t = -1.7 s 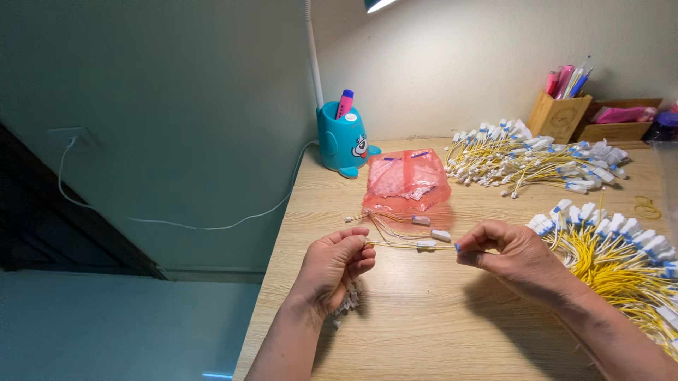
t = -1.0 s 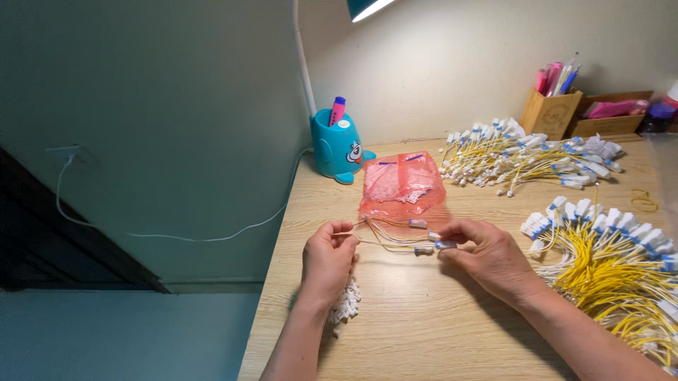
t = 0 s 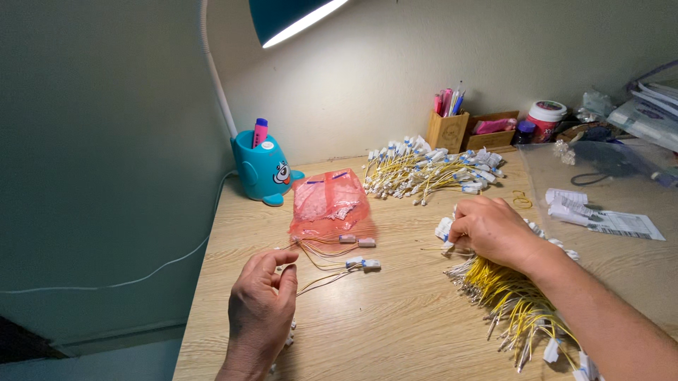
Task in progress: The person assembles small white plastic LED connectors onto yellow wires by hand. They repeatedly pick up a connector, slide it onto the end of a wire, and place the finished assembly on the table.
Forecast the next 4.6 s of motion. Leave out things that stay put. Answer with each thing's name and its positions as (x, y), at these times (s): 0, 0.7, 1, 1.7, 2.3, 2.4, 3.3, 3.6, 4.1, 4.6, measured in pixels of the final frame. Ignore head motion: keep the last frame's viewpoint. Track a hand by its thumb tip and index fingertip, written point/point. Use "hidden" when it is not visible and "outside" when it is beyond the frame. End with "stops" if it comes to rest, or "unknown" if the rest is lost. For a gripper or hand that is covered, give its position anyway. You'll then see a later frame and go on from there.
yellow wire lead with white-blue plug: (449, 237) (413, 250) (372, 296) (377, 293) (372, 317) (374, 322) (375, 281) (358, 288) (346, 288) (369, 293)
left hand: (289, 271)/(297, 261) (336, 268)/(340, 254) (344, 277)/(349, 271) (335, 275)/(342, 271) (354, 281)/(358, 287) (355, 286)/(359, 288) (333, 273)/(337, 280) (312, 262)/(318, 269) (295, 256)/(300, 259) (325, 281)/(329, 289)
right hand: (456, 247)/(453, 242) (415, 227)/(399, 229) (371, 280)/(367, 292) (381, 269)/(373, 264) (364, 297)/(353, 276) (360, 301)/(351, 283) (386, 309)/(371, 277) (384, 313)/(371, 276) (383, 305)/(377, 302) (408, 294)/(406, 299)

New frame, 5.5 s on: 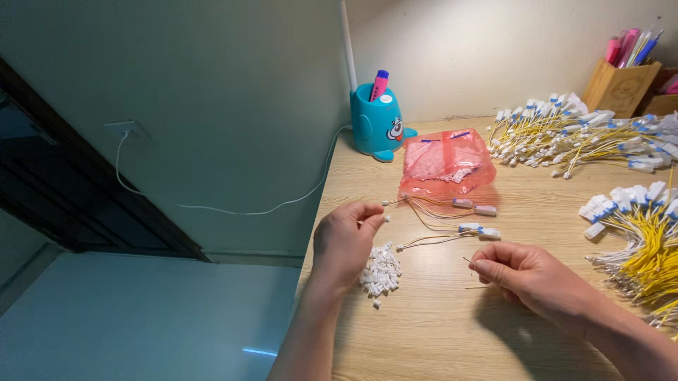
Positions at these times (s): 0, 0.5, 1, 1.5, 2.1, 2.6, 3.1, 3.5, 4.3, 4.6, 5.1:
yellow wire lead with white-blue plug: (477, 271) (484, 304) (476, 298) (488, 281) (479, 273) (483, 278) (488, 287) (490, 290) (478, 285) (477, 283) (481, 298)
small white plastic connector: hidden hidden hidden (460, 255) (452, 249) (458, 252) (464, 266) (464, 270) (466, 283) stops
left hand: (382, 218)/(384, 214) (393, 235)/(389, 243) (387, 243)/(394, 255) (458, 252)/(457, 247) (461, 253)/(451, 244) (458, 258)/(454, 240) (464, 271)/(457, 252) (464, 276)/(458, 252) (462, 293)/(460, 262) (467, 287)/(464, 261) (470, 288)/(465, 257)
right hand: (475, 264)/(473, 274) (474, 297)/(481, 309) (468, 288)/(471, 301) (480, 267)/(480, 281) (476, 269)/(474, 275) (478, 258)/(479, 275) (476, 264)/(488, 286) (479, 274)/(487, 280) (480, 287)/(489, 291) (477, 282)/(485, 289) (474, 286)/(483, 293)

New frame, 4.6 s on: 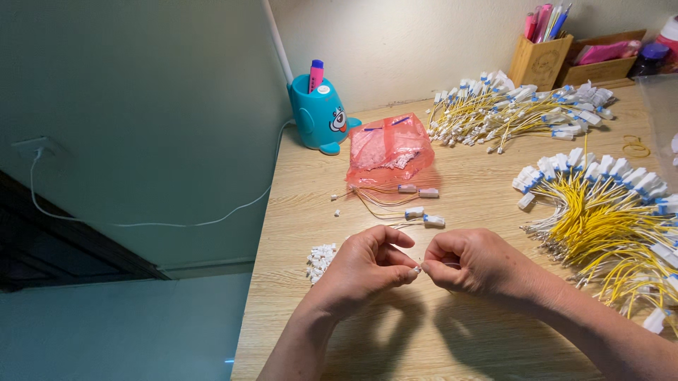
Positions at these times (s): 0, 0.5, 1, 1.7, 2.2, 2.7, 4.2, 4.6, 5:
yellow wire lead with white-blue plug: (427, 269) (431, 283) (431, 251) (436, 247) (446, 239) (463, 236) (435, 248) stops
small white plastic connector: (417, 269) (418, 272) (415, 260) (407, 253) (404, 252) (401, 250) (416, 250) stops
left hand: (416, 275)/(411, 249) (418, 276)/(412, 245) (416, 260)/(404, 238) (408, 257)/(398, 233) (406, 256)/(399, 235) (402, 253)/(402, 244) (415, 251)/(413, 243) stops
right hand: (427, 268)/(435, 273) (425, 271)/(434, 278) (441, 243)/(435, 240) (437, 264)/(423, 236) (455, 245)/(446, 240) (481, 211)/(473, 218) (432, 255)/(437, 254) stops

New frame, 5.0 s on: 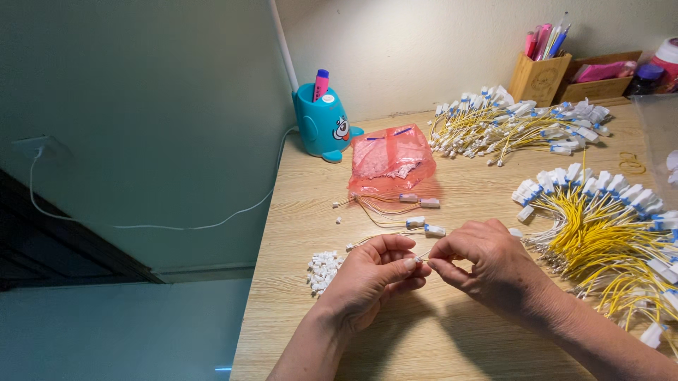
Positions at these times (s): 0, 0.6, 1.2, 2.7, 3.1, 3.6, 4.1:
yellow wire lead with white-blue plug: (432, 255) (434, 256) (436, 262) (417, 243) (416, 243) (417, 244) (418, 253)
small white plastic connector: (416, 260) (418, 262) (419, 265) (402, 251) (403, 252) (404, 253) (408, 257)
left hand: (416, 262)/(411, 247) (417, 267)/(411, 249) (417, 266)/(414, 248) (402, 254)/(395, 239) (402, 252)/(396, 237) (402, 254)/(397, 238) (405, 259)/(398, 241)
right hand: (433, 262)/(439, 263) (431, 266)/(439, 266) (429, 261)/(441, 265) (414, 250)/(424, 249) (414, 250)/(422, 253) (416, 249)/(424, 255) (413, 248)/(429, 258)

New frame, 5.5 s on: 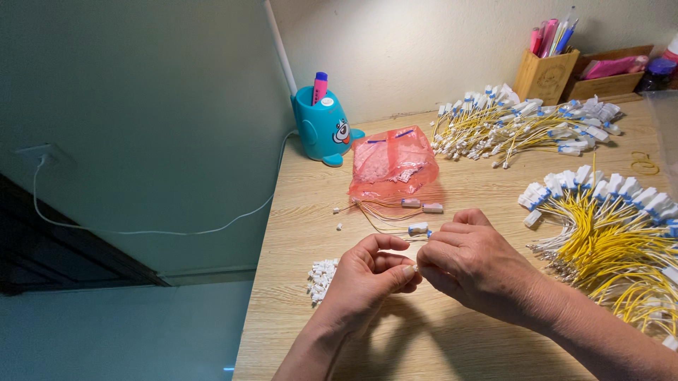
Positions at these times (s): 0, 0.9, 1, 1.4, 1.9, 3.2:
yellow wire lead with white-blue plug: (422, 267) (419, 243) (420, 244) (412, 247) (414, 246) (400, 235)
small white plastic connector: (414, 269) (411, 257) (412, 258) (401, 249) (374, 240) (339, 229)
left hand: (415, 270)/(406, 248) (406, 259)/(395, 237) (408, 258)/(395, 238) (399, 252)/(386, 229) (370, 242)/(360, 214) (354, 241)/(335, 218)
right hand: (417, 262)/(433, 272) (422, 257)/(423, 264) (419, 257)/(423, 265) (415, 260)/(412, 243) (451, 223)/(419, 247) (447, 240)/(445, 225)

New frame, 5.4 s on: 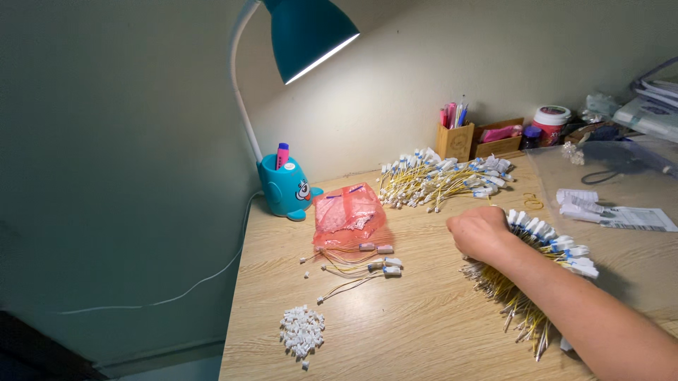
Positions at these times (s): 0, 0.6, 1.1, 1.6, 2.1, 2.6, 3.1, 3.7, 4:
yellow wire lead with white-blue plug: hidden (477, 226) (438, 226) (401, 251) (397, 270) (395, 273) (397, 273) (403, 299) (380, 296)
right hand: (461, 238)/(461, 234) (481, 233)/(485, 221) (480, 201)/(472, 182) (416, 239)/(409, 223) (420, 248)/(418, 244) (425, 250)/(421, 245) (429, 255)/(425, 256) (442, 283)/(449, 255) (390, 297)/(384, 290)

